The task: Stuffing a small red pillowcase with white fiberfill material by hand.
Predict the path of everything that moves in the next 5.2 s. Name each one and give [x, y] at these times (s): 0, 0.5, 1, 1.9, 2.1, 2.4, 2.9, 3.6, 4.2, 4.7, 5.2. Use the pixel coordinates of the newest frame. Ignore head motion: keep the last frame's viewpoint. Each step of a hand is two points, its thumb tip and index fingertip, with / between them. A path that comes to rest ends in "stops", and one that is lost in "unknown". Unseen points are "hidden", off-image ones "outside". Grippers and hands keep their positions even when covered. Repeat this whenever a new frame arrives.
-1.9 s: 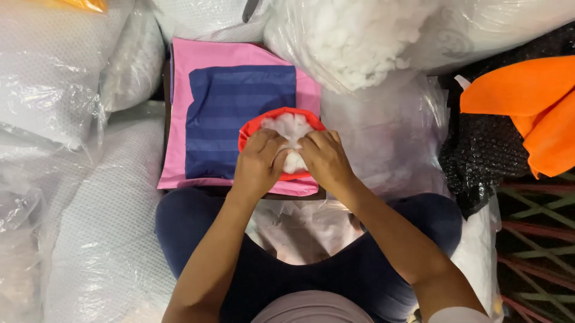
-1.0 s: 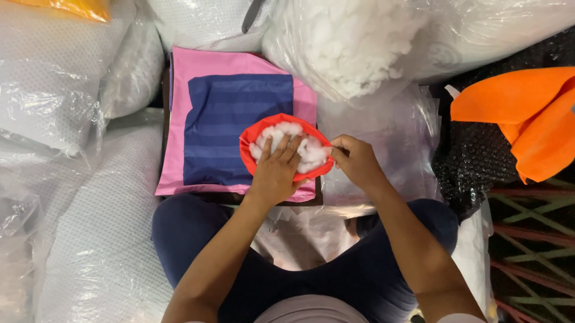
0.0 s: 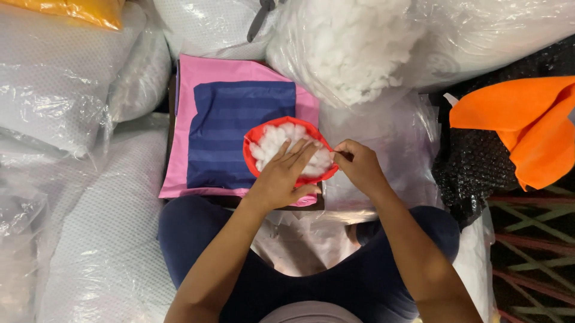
small red pillowcase: [290, 151] [291, 155] [290, 153] [292, 159] [293, 161] [292, 166] [294, 152] stops
left hand: [323, 195]/[319, 144] [254, 145]/[252, 144] [250, 140]/[251, 139] [257, 144]/[252, 136] [258, 147]/[248, 136] [261, 151]/[252, 137] [259, 138]/[256, 130] [257, 141]/[247, 124] [253, 136]/[248, 122] [269, 137]/[257, 110] [323, 60]/[324, 40]
right hand: [336, 155]/[333, 154] [280, 178]/[265, 165] [277, 173]/[265, 155] [333, 159]/[335, 158] [337, 155]/[338, 151] [334, 152]/[337, 145] [334, 150]/[334, 147] [364, 64]/[391, 24] [414, 6]/outside [388, 46]/[398, 30] [344, 58]/[349, 28]

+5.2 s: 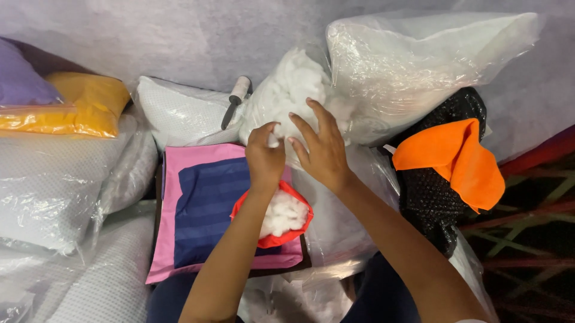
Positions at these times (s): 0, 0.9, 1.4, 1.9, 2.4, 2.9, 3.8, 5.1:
small red pillowcase: [279, 214] [279, 214] [279, 214] [266, 214] [267, 215] [270, 211] [267, 205] [268, 200]
small clump of white fiberfill: [274, 137] [248, 190] [237, 211] hidden hidden hidden hidden hidden
left hand: [280, 137]/[277, 123] [251, 196]/[248, 185] [240, 206]/[244, 199] [266, 231]/[263, 211] [242, 220]/[245, 207] [245, 223]/[235, 206] [245, 220]/[230, 204] [282, 228]/[289, 208]
right hand: [292, 134]/[290, 114] [291, 165]/[289, 147] [314, 193]/[326, 184] [286, 217]/[283, 212] [268, 227]/[266, 222] [260, 222]/[256, 222] [295, 214]/[301, 194] [304, 207]/[305, 202]

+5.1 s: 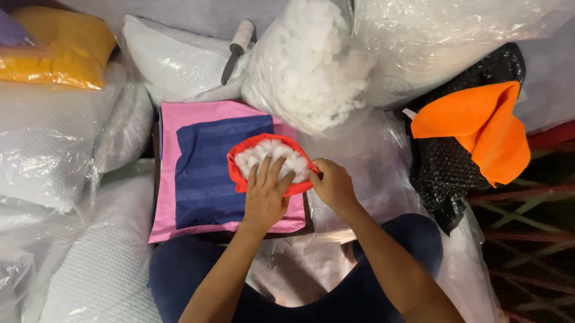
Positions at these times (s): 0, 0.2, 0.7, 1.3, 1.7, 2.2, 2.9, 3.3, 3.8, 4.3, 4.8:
small red pillowcase: [271, 164] [270, 166] [273, 165] [273, 168] [276, 169] [276, 169] [276, 169] [269, 170] [259, 171] stops
small tuft of white fiberfill: hidden hidden hidden [374, 76] [324, 133] [319, 156] [328, 162] hidden hidden hidden hidden
large clump of white fiberfill: hidden hidden hidden hidden hidden [284, 103] [215, 133] [224, 161] [253, 161] [235, 158] [198, 158]
left hand: [285, 194]/[293, 174] [285, 200]/[291, 177] [292, 204]/[302, 172] [286, 186]/[283, 164] [268, 175]/[254, 150] [303, 115]/[267, 106] [241, 150]/[213, 128] [244, 179]/[214, 154] [265, 186]/[232, 156] [261, 170]/[240, 153] [223, 163]/[197, 151]
right hand: [309, 173]/[310, 167] [311, 173]/[307, 170] [322, 121]/[335, 98] [364, 73]/[367, 69] [322, 130]/[316, 126] [321, 152]/[314, 151] [328, 160]/[325, 159] [287, 181]/[283, 169] [277, 185]/[278, 158] [283, 173]/[278, 170] [296, 158]/[291, 156]

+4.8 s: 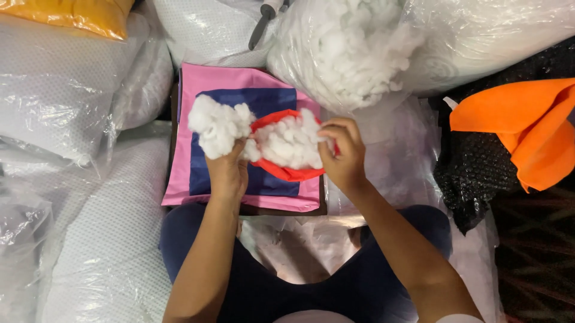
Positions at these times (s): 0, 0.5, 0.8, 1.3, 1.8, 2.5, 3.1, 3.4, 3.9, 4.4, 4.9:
large clump of white fiberfill: [220, 126] [236, 128] [273, 141] [234, 129] [244, 133] [247, 132] [265, 151] [246, 144] [236, 138] [250, 139] [242, 138]
left hand: [246, 134]/[220, 118] [260, 146]/[242, 127] [288, 169]/[259, 122] [249, 136]/[233, 123] [254, 142]/[241, 126] [255, 141]/[239, 125] [270, 157]/[266, 138] [256, 146]/[251, 130] [251, 141]/[239, 124] [259, 142]/[250, 130] [256, 140]/[240, 125]
right hand: [324, 137]/[320, 134] [300, 151]/[295, 132] [299, 151]/[296, 142] [334, 130]/[336, 121] [320, 124]/[315, 122] [292, 137]/[291, 126] [288, 145]/[281, 128] [332, 123]/[336, 112] [340, 134]/[340, 128] [284, 166]/[278, 146] [289, 160]/[289, 138]

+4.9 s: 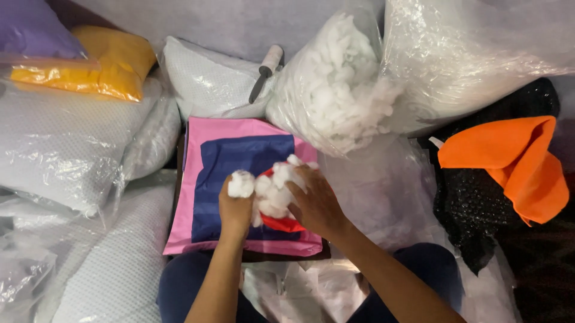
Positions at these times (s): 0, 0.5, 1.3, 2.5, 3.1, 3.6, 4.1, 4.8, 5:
small red pillowcase: [286, 197] [297, 198] [295, 198] [291, 198] [287, 194] [291, 195] [299, 197] stops
large clump of white fiberfill: [241, 184] [246, 186] [246, 186] [232, 191] [307, 205] [310, 197] [263, 190] [246, 179] [257, 180]
left hand: [254, 185]/[240, 171] [260, 188]/[254, 174] [261, 186]/[245, 171] [241, 185]/[230, 175] [298, 204]/[308, 187] [295, 204]/[307, 179] [275, 179]/[263, 164] [256, 171]/[245, 165] [260, 182]/[254, 170]
right hand: [287, 203]/[285, 182] [287, 208]/[277, 189] [280, 205]/[276, 188] [327, 206]/[325, 189] [328, 202]/[322, 203] [336, 197]/[331, 195] [329, 191]/[329, 173] [346, 168]/[345, 162] [325, 178]/[322, 170]

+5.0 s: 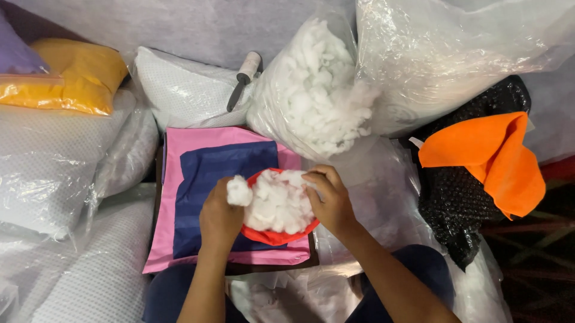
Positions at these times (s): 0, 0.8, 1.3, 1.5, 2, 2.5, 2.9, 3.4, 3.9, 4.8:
large clump of white fiberfill: [238, 191] [240, 183] [235, 186] [234, 186] [235, 187] [228, 187] [285, 212] [296, 219] [265, 221] [217, 196]
left hand: [241, 193]/[234, 180] [265, 186]/[242, 174] [258, 186]/[241, 177] [256, 185]/[241, 178] [260, 187]/[250, 181] [244, 182]/[234, 180] [285, 214]/[284, 188] [291, 219]/[296, 187] [282, 211]/[272, 182] [229, 198]/[220, 197]
right hand: [307, 184]/[303, 177] [295, 191]/[292, 180] [272, 216]/[268, 203] [272, 211]/[267, 196] [264, 213]/[261, 204] [302, 191]/[301, 185] [301, 192]/[299, 184] [307, 188]/[301, 173] [314, 198]/[315, 191] [298, 225]/[287, 217]

